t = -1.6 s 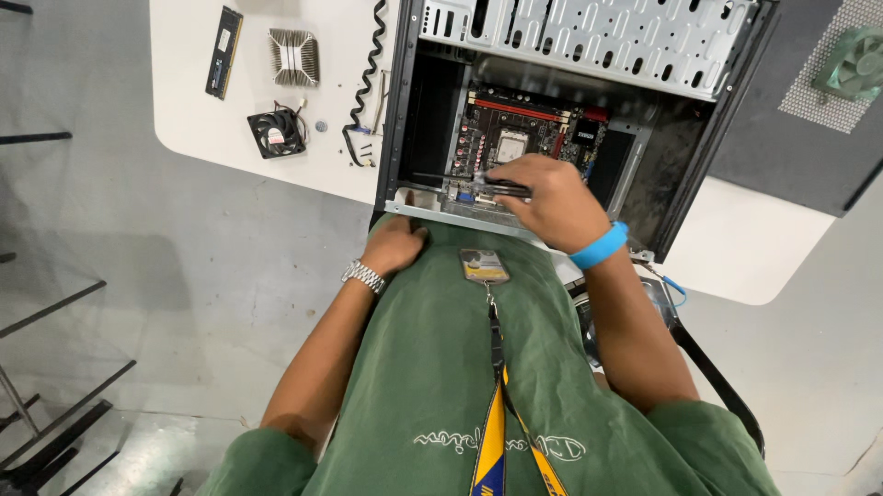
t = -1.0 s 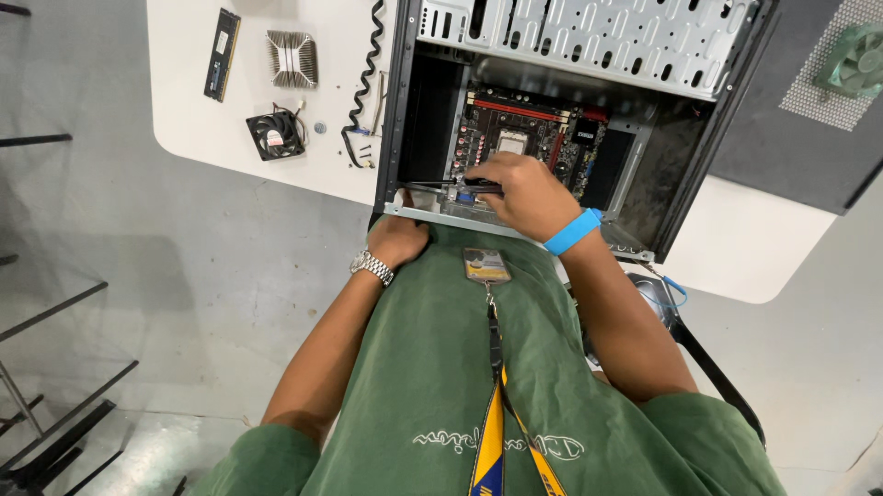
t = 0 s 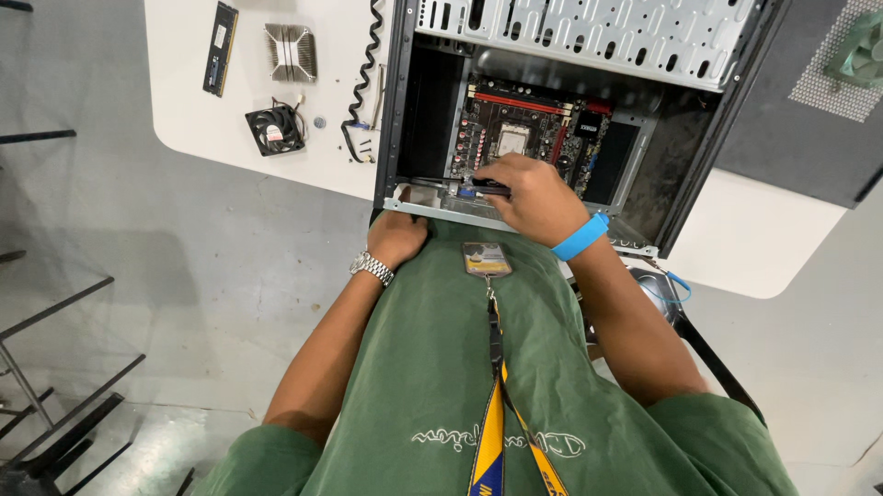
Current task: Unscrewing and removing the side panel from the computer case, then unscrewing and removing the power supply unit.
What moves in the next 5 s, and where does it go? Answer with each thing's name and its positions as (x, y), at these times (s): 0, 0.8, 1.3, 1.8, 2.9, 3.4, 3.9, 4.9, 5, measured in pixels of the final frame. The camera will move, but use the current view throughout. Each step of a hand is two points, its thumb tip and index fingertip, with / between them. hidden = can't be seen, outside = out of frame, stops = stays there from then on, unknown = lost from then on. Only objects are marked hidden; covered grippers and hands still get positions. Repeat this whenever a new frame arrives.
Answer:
black-handled screwdriver: (466, 186) (464, 188) (461, 183) (464, 183) (595, 232) (555, 273) (760, 271) hidden hidden
left hand: (428, 226)/(415, 225) (427, 225)/(417, 233) (424, 224)/(417, 230) (428, 227)/(421, 225) (381, 226)/(384, 211) (422, 297)/(432, 286) (256, 236)/(242, 200) outside outside
right hand: (489, 200)/(476, 182) (487, 207)/(472, 186) (485, 198)/(475, 177) (489, 195)/(484, 171) (625, 274)/(645, 238) (588, 311)/(603, 277) (741, 301)/(734, 284) (641, 242)/(644, 239) (642, 248)/(651, 231)

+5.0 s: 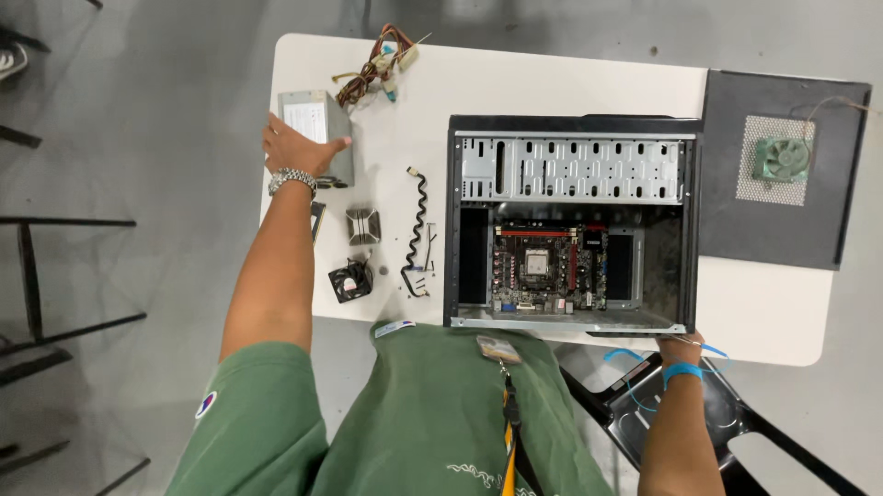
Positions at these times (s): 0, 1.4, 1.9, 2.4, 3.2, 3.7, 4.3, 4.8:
grey power supply unit with cables: (316, 138) (514, 256) (520, 253) (496, 263) (474, 270) (473, 274) (477, 279) (479, 265)
left hand: (353, 143)/(268, 120) (534, 314)/(474, 249) (539, 302)/(494, 241) (466, 279)/(443, 258) (453, 307)/(443, 290) (452, 305)/(443, 289) (457, 303)/(449, 288) (459, 289)/(453, 267)
right hand: (670, 329)/(672, 314) (635, 224)/(645, 193) (506, 274)/(538, 276) (511, 240)/(526, 211) (474, 249)/(478, 226) (474, 256)/(474, 229) (471, 257)/(480, 227) (470, 242)/(496, 208)

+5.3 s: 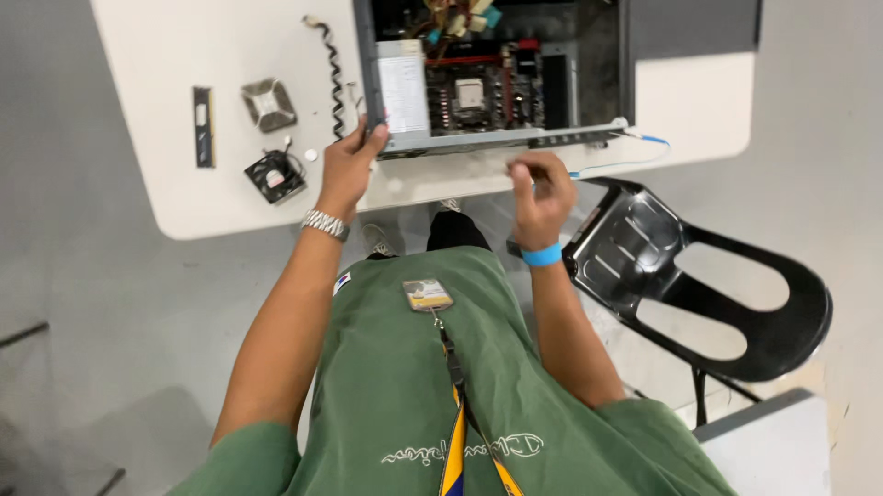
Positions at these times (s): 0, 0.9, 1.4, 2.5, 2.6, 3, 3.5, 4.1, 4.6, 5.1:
black-handled screwdriver: hidden hidden (675, 150) (449, 253) (445, 253) (434, 256) (449, 259) (482, 249) (473, 247) (470, 240)
grey power supply unit with cables: (402, 91) (402, 91) (402, 91) (402, 91) (402, 91) (402, 91) (402, 91) (402, 91) (411, 99) (420, 107)
small screw: hidden hidden hidden (344, 222) (344, 223) (338, 223) (360, 221) (457, 167) (443, 165) (440, 161)
left hand: (392, 134)/(375, 125) (346, 212)/(338, 211) (356, 190)/(342, 183) (332, 220)/(335, 213) (329, 221)/(334, 217) (333, 226)/(338, 222) (360, 227)/(360, 226) (429, 122)/(418, 147) unknown
right hand: (526, 167)/(521, 167) (592, 138)/(601, 136) (663, 177)/(657, 175) (475, 279)/(478, 252) (471, 280)/(474, 252) (461, 280)/(463, 255) (474, 282)/(474, 259) (488, 288)/(491, 273) (476, 279)/(482, 266) (470, 266)/(476, 254)

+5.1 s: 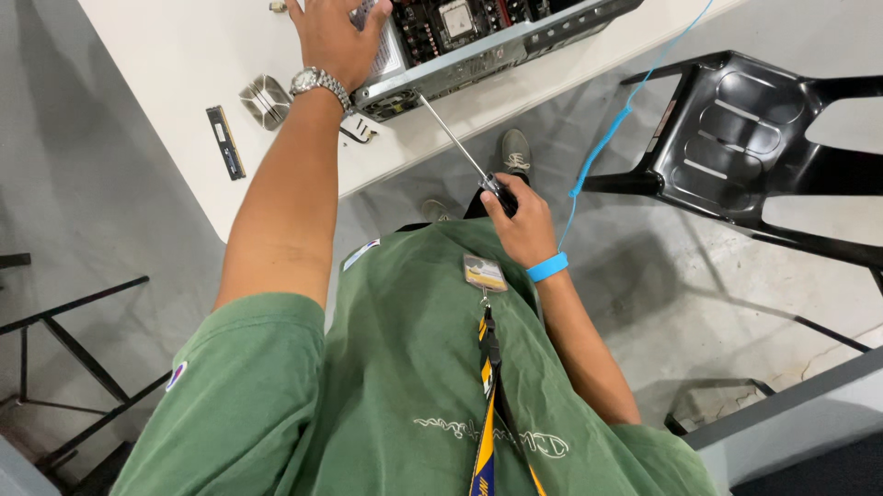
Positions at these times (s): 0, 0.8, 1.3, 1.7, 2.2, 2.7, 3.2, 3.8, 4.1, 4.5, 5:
left hand: outside/(384, 13) outside/(383, 11) outside stops
right hand: (487, 202)/(496, 187) (479, 205)/(496, 181) (488, 208)/(502, 189) (490, 212)/(509, 199) (485, 211)/(482, 216) (507, 189)/(495, 209) (482, 210)/(493, 213) (488, 206)/(493, 201) (484, 211)/(500, 204) (482, 213)/(500, 204) (485, 207)/(507, 198)

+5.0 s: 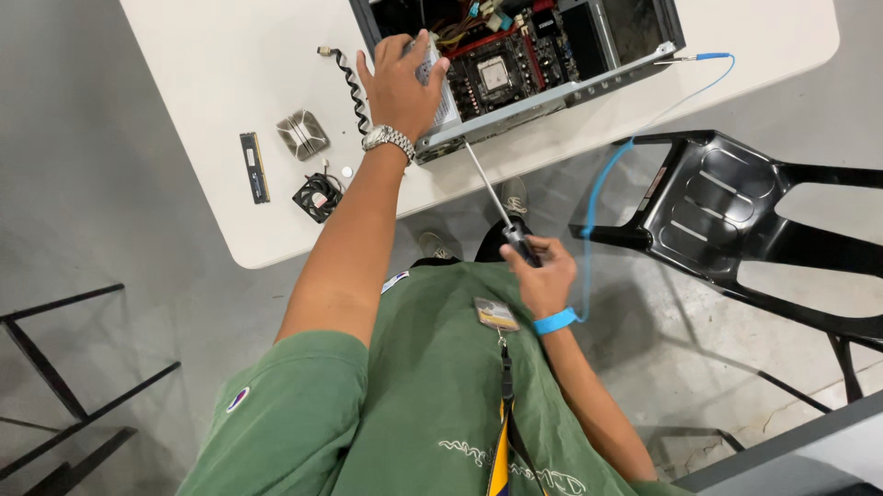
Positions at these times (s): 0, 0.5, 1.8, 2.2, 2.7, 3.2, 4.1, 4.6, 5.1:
black-handled screwdriver: (505, 218) (511, 216) (503, 216) (515, 214) (504, 217) (505, 213) (539, 249) (509, 259) (478, 256)
grey power supply unit with cables: (436, 91) (431, 88) (430, 90) (431, 85) (432, 85) (434, 80) (413, 86) stops
left hand: (449, 59)/(432, 34) (448, 59)/(431, 32) (448, 62)/(432, 35) (449, 61)/(432, 33) (448, 62)/(431, 34) (451, 60)/(433, 31) (333, 173)/(333, 167) (374, 186)/(372, 183) (390, 225)/(395, 221)
right hand: (507, 253)/(527, 246) (513, 256)/(526, 255) (509, 253)/(519, 247) (522, 249)/(534, 240) (508, 255)/(523, 245) (507, 243)/(514, 237) (544, 269)/(548, 268) (515, 286)/(524, 274) (489, 280)/(492, 259)

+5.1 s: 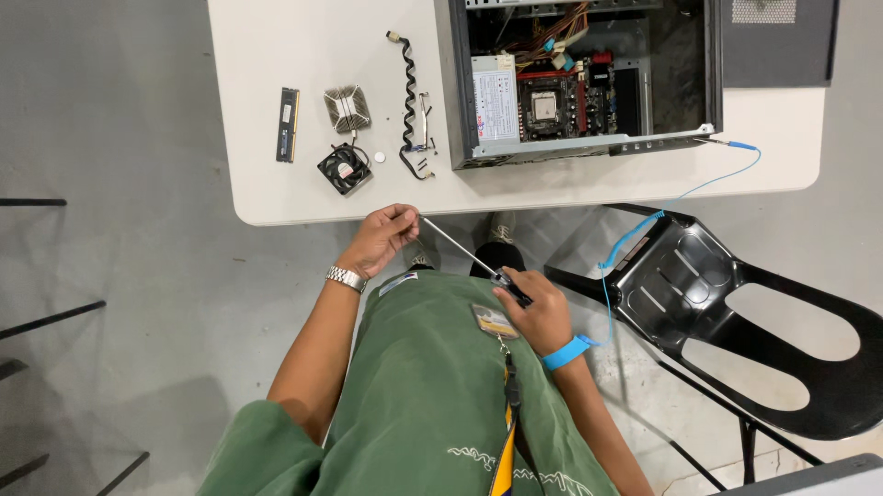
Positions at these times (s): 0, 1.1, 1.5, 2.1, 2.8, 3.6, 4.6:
black-handled screwdriver: (491, 271) (495, 267) (496, 254) (494, 246) (487, 241) (493, 237) (495, 241)
small screw: (418, 215) (419, 221) (461, 183) (475, 165) (468, 156) hidden hidden
left hand: (417, 219)/(422, 217) (419, 224)/(420, 224) (468, 179)/(465, 185) (481, 162)/(481, 169) (479, 108)/(453, 93) (479, 116)/(457, 101) (479, 122)/(458, 110)
right hand: (497, 296)/(505, 277) (507, 289)/(511, 267) (495, 285)/(507, 271) (492, 273)/(500, 263) (485, 269)/(490, 265) (497, 264)/(492, 258) (498, 267)/(491, 271)

